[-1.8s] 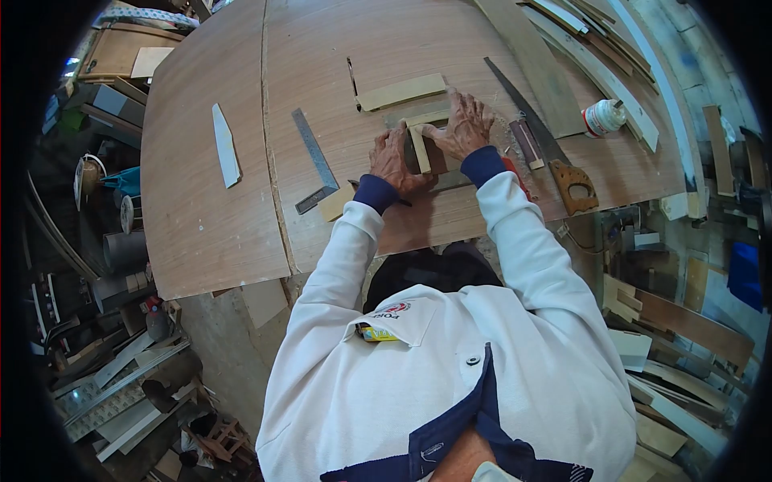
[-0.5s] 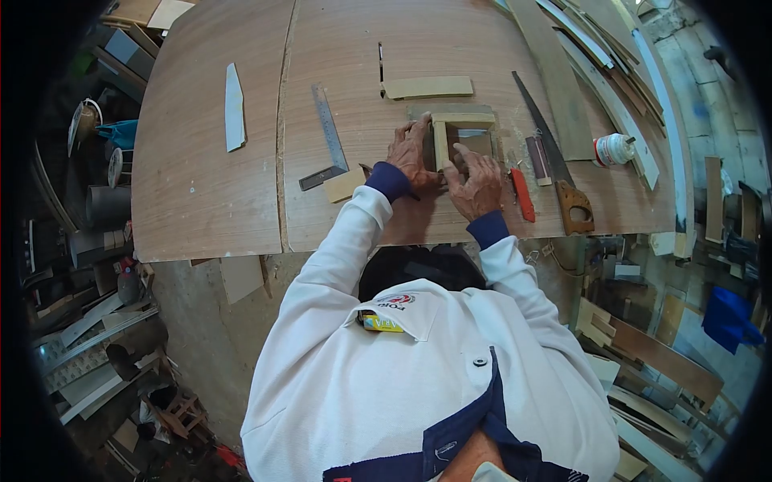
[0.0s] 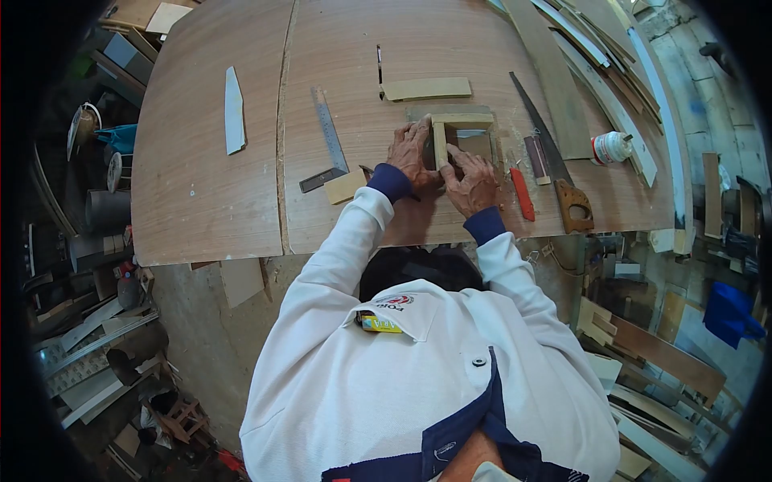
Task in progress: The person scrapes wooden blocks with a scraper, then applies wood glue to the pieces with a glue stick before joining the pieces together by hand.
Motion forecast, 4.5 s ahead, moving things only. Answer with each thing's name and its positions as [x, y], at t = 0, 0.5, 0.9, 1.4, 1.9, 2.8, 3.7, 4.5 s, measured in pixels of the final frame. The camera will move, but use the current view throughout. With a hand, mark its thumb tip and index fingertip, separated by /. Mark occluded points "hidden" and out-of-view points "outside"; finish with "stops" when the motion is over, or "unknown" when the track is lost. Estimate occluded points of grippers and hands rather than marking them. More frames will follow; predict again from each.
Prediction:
small wooden block: [345, 187] [345, 187] [345, 187] [356, 181] [391, 155] [517, 171] [539, 207] [568, 186]
left hand: [442, 174]/[426, 116] [440, 173]/[425, 117] [433, 177]/[418, 123] [350, 200]/[347, 169] [394, 178]/[380, 143] [505, 154]/[509, 150] [542, 215]/[536, 196] [560, 198]/[552, 159]
right hand: [445, 164]/[451, 147] [446, 164]/[449, 146] [453, 162]/[458, 145] [473, 166]/[477, 150] [484, 175]/[490, 156] [529, 197]/[556, 172] [546, 193]/[547, 176] [580, 193]/[592, 174]

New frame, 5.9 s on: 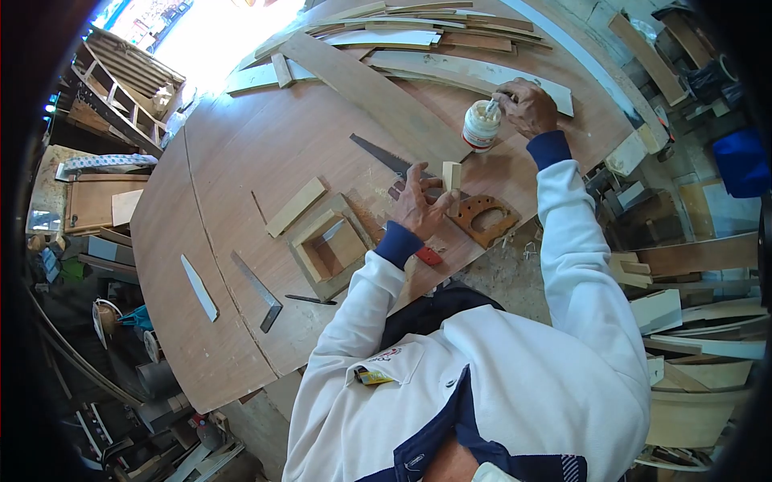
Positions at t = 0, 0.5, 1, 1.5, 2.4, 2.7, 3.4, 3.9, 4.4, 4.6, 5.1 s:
small wooden block: [451, 180] [458, 163] [443, 165] [434, 171] [418, 173] [416, 175] [414, 181] [409, 186] [406, 192] [403, 192] [399, 193]
glue-coated spreading stick: [493, 105] [527, 107] [496, 144] [476, 148] [458, 156] [457, 154] [463, 158] [451, 169] [449, 168] [448, 162] [433, 179]
left hand: [453, 193]/[427, 167] [456, 169]/[454, 152] [444, 186]/[418, 151] [433, 192]/[405, 156] [416, 194]/[390, 162] [415, 195]/[389, 162] [413, 203]/[383, 166] [410, 207]/[377, 169] [406, 214]/[375, 176] [405, 214]/[373, 178] [399, 211]/[368, 178]
right hand: [497, 97]/[501, 94] [567, 107]/[565, 108] [543, 134]/[541, 135] [520, 140]/[521, 135] [504, 168]/[505, 158] [507, 169]/[509, 158] [514, 161]/[511, 163] [496, 171]/[496, 173] [496, 171]/[495, 170] [497, 172]/[496, 169] [484, 191]/[482, 182]

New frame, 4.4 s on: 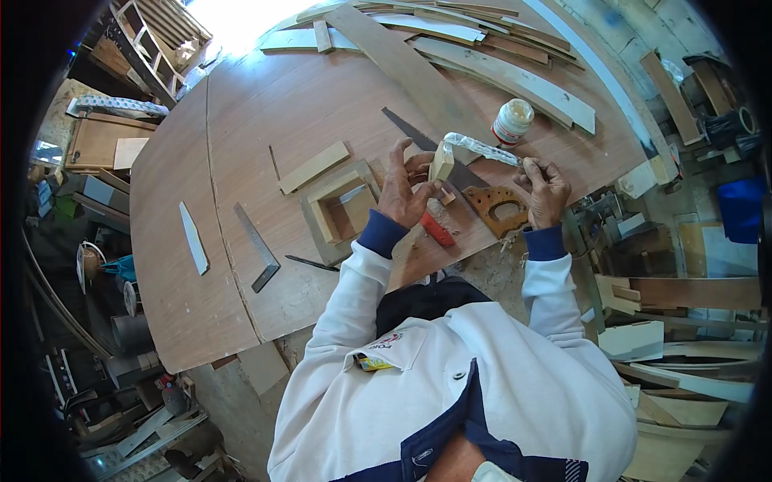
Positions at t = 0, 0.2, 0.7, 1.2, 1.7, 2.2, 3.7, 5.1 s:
small wooden block: [442, 163] [439, 163] [434, 163] [433, 161] [441, 162] [436, 159] [429, 174] [408, 162]
glue-coated spreading stick: [485, 149] [486, 143] [475, 152] [484, 146] [472, 154] [486, 135] [472, 168] [450, 168]
left hand: [438, 184]/[414, 142] [436, 184]/[412, 143] [431, 179]/[406, 143] [431, 179]/[406, 144] [436, 176]/[414, 144] [433, 177]/[412, 143] [426, 183]/[409, 154] [393, 167]/[409, 162]
right hand: [528, 160]/[526, 160] [530, 160]/[528, 158] [519, 173]/[520, 164] [524, 172]/[521, 159] [512, 176]/[503, 164] [531, 157]/[529, 149] [520, 179]/[521, 174] [487, 197]/[489, 189]

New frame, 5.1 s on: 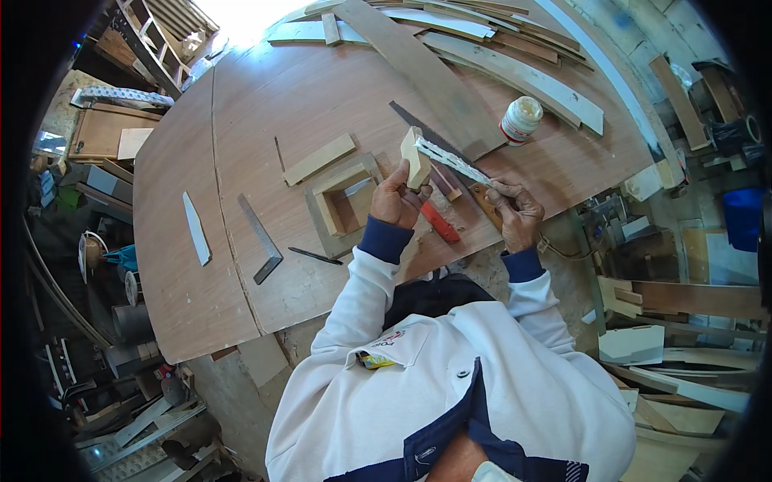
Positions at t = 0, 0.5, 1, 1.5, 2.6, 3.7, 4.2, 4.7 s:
small wooden block: [415, 157] [421, 158] [426, 161] [429, 161] [425, 150] [418, 155] [431, 159] [422, 156]
glue-coated spreading stick: [457, 164] [464, 148] [454, 137] [442, 129] [462, 129] [456, 157] [451, 129] [451, 159]
left hand: [400, 161]/[416, 157] [405, 162]/[420, 158] [409, 163]/[425, 161] [416, 161]/[431, 159] [409, 151]/[425, 153] [403, 157]/[423, 157] [416, 160]/[433, 161] [405, 156]/[425, 159]
right hand: [494, 194]/[496, 186] [500, 178]/[497, 174] [484, 170]/[480, 171] [475, 163]/[477, 160] [491, 169]/[488, 166] [486, 180]/[488, 177] [475, 169]/[468, 167] [478, 186]/[476, 187]

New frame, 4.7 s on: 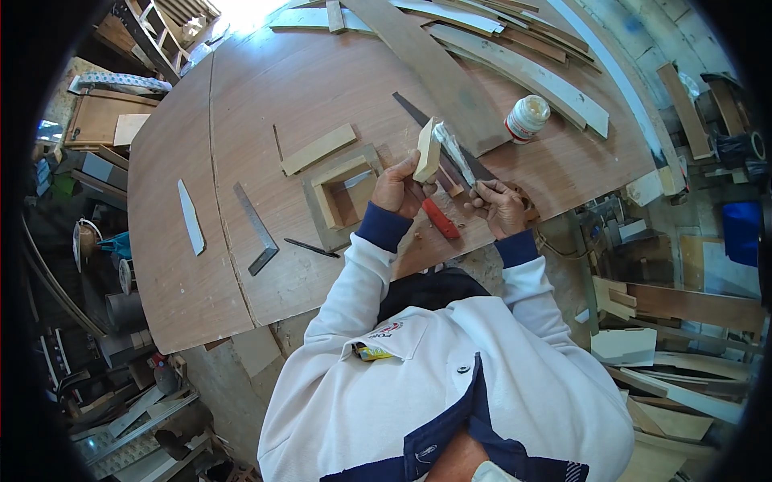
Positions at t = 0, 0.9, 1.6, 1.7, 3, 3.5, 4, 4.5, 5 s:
small wooden block: [427, 151] [406, 138] [394, 132] [395, 133] [423, 145] [427, 147] [427, 143] [423, 135] [436, 144]
glue-coated spreading stick: [456, 155] [455, 152] [428, 150] [430, 150] [465, 131] [472, 132] [465, 146] [468, 161] [476, 132]
left hand: [410, 150]/[430, 154] [390, 140]/[408, 139] [377, 144]/[395, 137] [378, 141]/[391, 136] [402, 148]/[415, 149] [406, 149]/[419, 149] [408, 144]/[417, 144] [407, 137]/[417, 141] [415, 145]/[430, 150]
right hand: [482, 184]/[479, 185] [490, 182]/[485, 183] [471, 183]/[466, 184] [474, 183]/[469, 185] [504, 159]/[505, 156] [509, 161]/[509, 158] [499, 171]/[498, 170] [508, 182]/[510, 179] [511, 160]/[513, 157]

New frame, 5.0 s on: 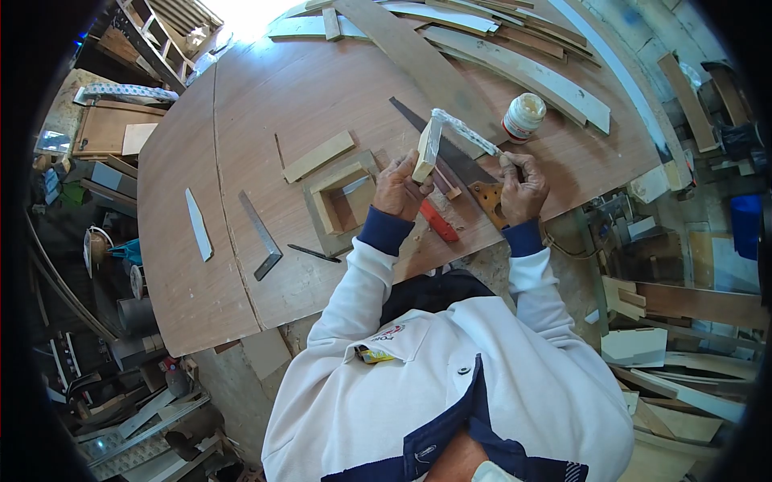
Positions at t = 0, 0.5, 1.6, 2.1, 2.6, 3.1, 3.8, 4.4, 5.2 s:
small wooden block: [427, 148] [410, 143] [402, 139] [408, 142] [404, 165] [396, 193] [365, 186] [365, 186] [370, 190]
glue-coated spreading stick: [468, 134] [449, 158] [450, 170] [510, 128] [554, 101] [541, 100] [537, 107] stops
left hand: [406, 150]/[421, 154] [395, 145]/[406, 148] [387, 144]/[399, 148] [392, 147]/[397, 149] [398, 172]/[377, 169] [395, 197]/[364, 186] [378, 195]/[345, 182] [380, 194]/[348, 180] [346, 181]/[320, 163]
right hand: [504, 160]/[506, 157] [489, 182]/[489, 178] [493, 182]/[495, 180] [549, 161]/[549, 158] [582, 97]/[584, 95] [547, 97]/[547, 87] [436, 199]/[435, 192] [432, 208]/[430, 201] [395, 223]/[399, 204]

